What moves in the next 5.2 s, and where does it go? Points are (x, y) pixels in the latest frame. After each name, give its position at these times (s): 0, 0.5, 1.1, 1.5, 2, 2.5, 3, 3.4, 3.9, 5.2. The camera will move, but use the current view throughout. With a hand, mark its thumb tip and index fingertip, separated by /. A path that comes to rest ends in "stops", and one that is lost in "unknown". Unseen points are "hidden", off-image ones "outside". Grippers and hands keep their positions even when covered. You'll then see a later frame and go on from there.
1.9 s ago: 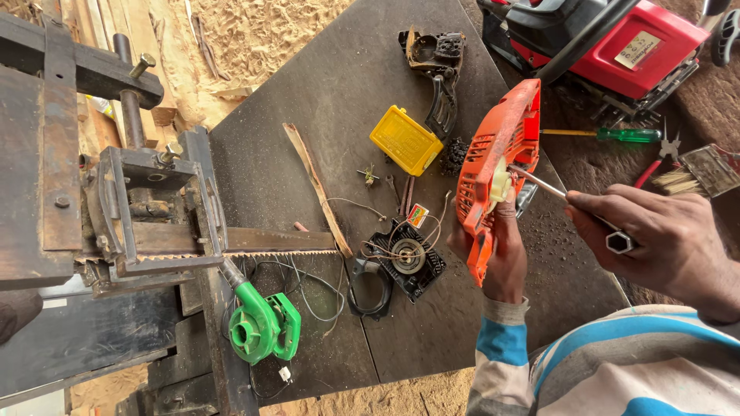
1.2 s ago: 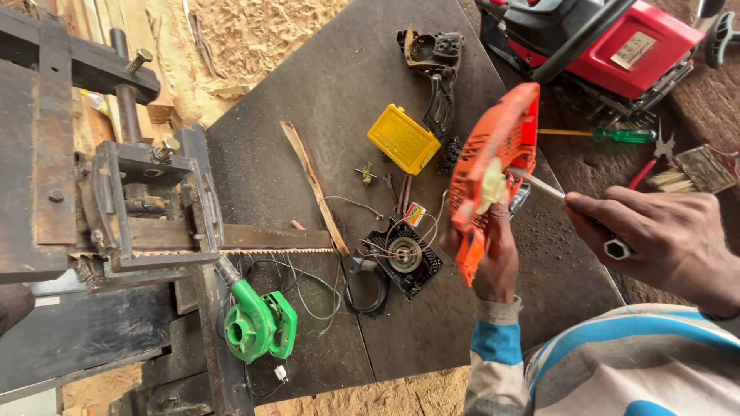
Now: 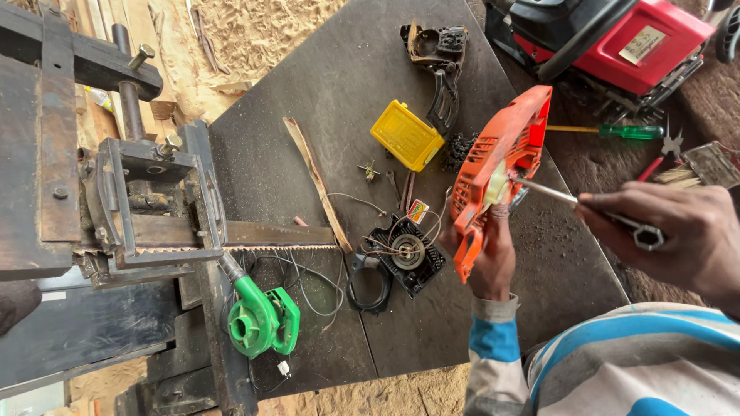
orange recoil starter cover: (497, 172) (508, 173) (515, 179) (513, 179) (508, 179) (499, 175) (501, 175) (490, 172) (502, 170) (492, 175)
metal socket wrench screwdriver: (587, 206) (586, 206) (592, 210) (591, 215) (589, 214) (595, 212) (599, 211) (591, 208) (601, 200) (607, 204)
left hand: (499, 199)/(487, 197) (504, 200)/(488, 192) (514, 202)/(491, 184) (512, 199)/(490, 184) (509, 198)/(489, 185) (505, 198)/(483, 189) (504, 199)/(484, 189) (499, 202)/(478, 193) (501, 200)/(481, 189) (504, 193)/(480, 177)
right hand: (585, 217)/(584, 200) (586, 223)/(583, 203) (586, 220)/(594, 206) (581, 226)/(586, 206) (581, 226)/(587, 208) (592, 225)/(586, 203) (598, 222)/(591, 199) (593, 220)/(592, 202) (605, 215)/(598, 195) (602, 209)/(603, 193)

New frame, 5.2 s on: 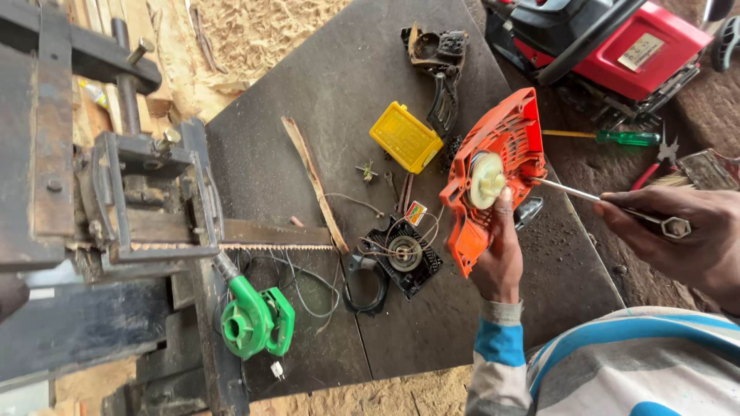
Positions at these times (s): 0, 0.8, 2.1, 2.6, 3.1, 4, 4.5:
orange recoil starter cover: (494, 173) (496, 176) (522, 177) (514, 173) (510, 176) (540, 184) (538, 212)
metal socket wrench screwdriver: (608, 203) (610, 196) (605, 202) (597, 204) (597, 199) (610, 195) (664, 166)
left hand: (506, 192)/(482, 175) (505, 193)/(491, 187) (523, 194)/(499, 175) (517, 192)/(493, 173) (511, 194)/(491, 176) (528, 196)/(499, 169) (506, 214)/(518, 190)
right hand: (604, 208)/(605, 192) (608, 203)/(614, 203) (600, 207)/(606, 197) (600, 214)/(605, 206) (595, 207)/(606, 197) (609, 206)/(622, 204) (659, 172)/(666, 175)

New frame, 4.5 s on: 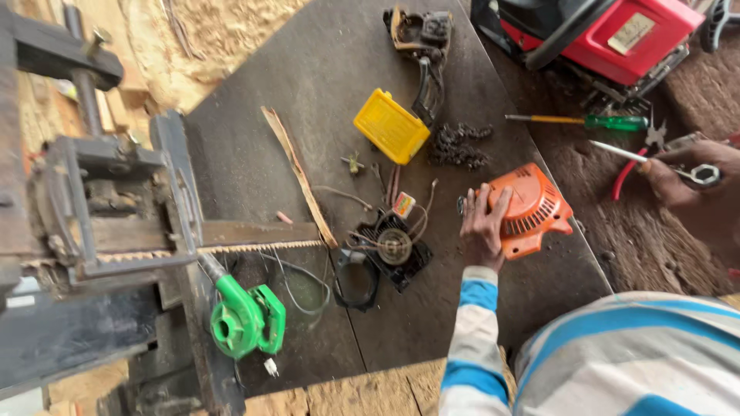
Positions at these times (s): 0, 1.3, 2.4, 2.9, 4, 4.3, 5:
orange recoil starter cover: (526, 209) (450, 183) (477, 181) (489, 180) (494, 179) (492, 177) (489, 171)
metal socket wrench screwdriver: (651, 162) (623, 154) (582, 216) (580, 222) (594, 209) (590, 213) (572, 221)
left hand: (495, 211)/(506, 187) (447, 207)/(427, 188) (472, 208)/(437, 181) (480, 206)/(445, 180) (486, 204)/(453, 174) (490, 195)/(461, 168) (491, 190)/(475, 175)
right hand: (646, 167)/(652, 171) (659, 159)/(635, 153) (586, 224)/(579, 218) (583, 228)/(579, 221) (597, 211)/(598, 217) (597, 222)/(600, 221) (579, 241)/(577, 224)

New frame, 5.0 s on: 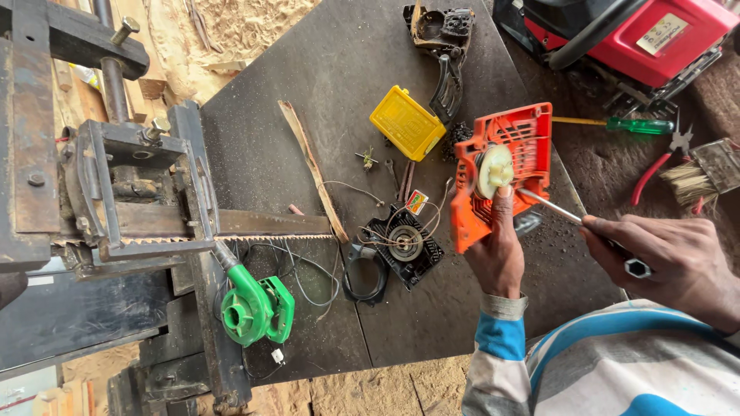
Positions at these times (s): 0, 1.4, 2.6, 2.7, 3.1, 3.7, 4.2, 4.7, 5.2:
orange recoil starter cover: (502, 170) (502, 174) (492, 175) (497, 173) (498, 182) (497, 181) (519, 188) (502, 174) (482, 173)
metal socket wrench screwdriver: (584, 224) (585, 214) (614, 202) (607, 201) (606, 205) (611, 199) (605, 204) (602, 198) (617, 191)
left hand: (503, 189)/(487, 174) (505, 188)/(484, 176) (496, 193)/(470, 176) (499, 195)/(475, 176) (494, 199)/(467, 177) (488, 199)/(469, 175) (512, 201)/(498, 175) (492, 191)/(480, 170) (481, 193)/(457, 170)
right hand: (590, 244)/(589, 227) (591, 235)/(587, 211) (619, 211)/(617, 209) (608, 208)/(610, 199) (608, 210)/(607, 198) (604, 203)/(611, 205) (602, 210)/(616, 213) (604, 203)/(604, 197) (612, 197)/(616, 197)

